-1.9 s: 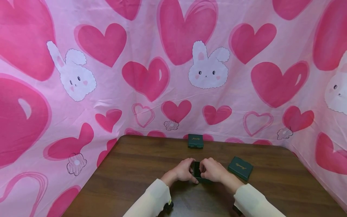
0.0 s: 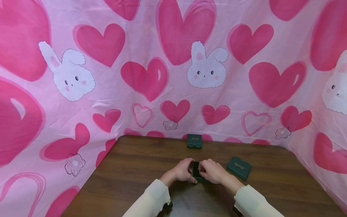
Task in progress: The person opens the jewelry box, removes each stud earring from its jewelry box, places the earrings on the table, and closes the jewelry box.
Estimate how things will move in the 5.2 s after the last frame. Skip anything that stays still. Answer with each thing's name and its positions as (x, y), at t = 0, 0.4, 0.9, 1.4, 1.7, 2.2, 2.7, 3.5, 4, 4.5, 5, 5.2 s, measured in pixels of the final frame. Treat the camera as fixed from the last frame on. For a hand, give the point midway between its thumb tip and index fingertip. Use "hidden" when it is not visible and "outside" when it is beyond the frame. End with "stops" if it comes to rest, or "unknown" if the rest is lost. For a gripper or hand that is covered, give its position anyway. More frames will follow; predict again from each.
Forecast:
right hand: (200, 176) (201, 175) (201, 176) (201, 175) (203, 175) (205, 176) (206, 177) (206, 180) (207, 181) (207, 184) (205, 187) (205, 190)

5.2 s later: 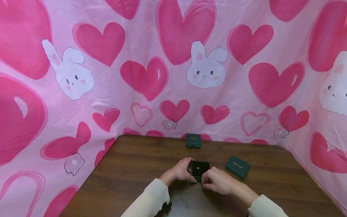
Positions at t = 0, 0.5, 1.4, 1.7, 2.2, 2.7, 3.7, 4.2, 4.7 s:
right hand: (204, 189) (202, 195) (201, 199) (201, 198) (201, 195) (202, 189) (204, 181) (203, 177) (200, 173)

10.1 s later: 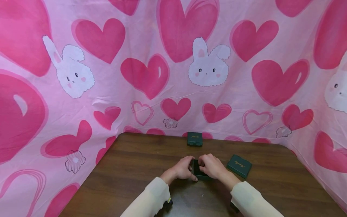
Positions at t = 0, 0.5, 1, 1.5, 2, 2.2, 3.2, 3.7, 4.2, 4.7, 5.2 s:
right hand: (199, 169) (200, 170) (202, 170) (202, 170) (203, 172) (203, 173) (205, 175) (206, 175) (207, 177) stops

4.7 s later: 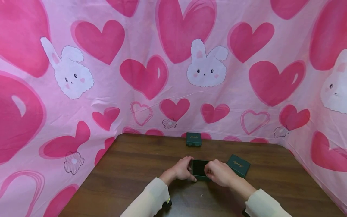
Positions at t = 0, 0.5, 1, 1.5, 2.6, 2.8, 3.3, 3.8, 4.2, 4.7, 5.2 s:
right hand: (207, 179) (208, 178) (207, 181) (207, 185) (207, 193) (207, 193) (208, 194) (209, 188) (210, 183) (213, 179) (217, 169)

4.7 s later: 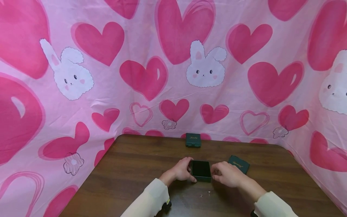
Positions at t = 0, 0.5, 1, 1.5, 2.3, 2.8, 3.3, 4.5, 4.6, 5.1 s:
green jewelry box lid with gold lettering: (238, 165) (238, 165) (238, 165) (238, 165) (238, 165) (236, 166) (236, 166) (225, 163) (223, 163) (219, 165)
right hand: (213, 180) (217, 170) (221, 167) (222, 166) (226, 165) (228, 164) (229, 165) (218, 163) (217, 163) (213, 165)

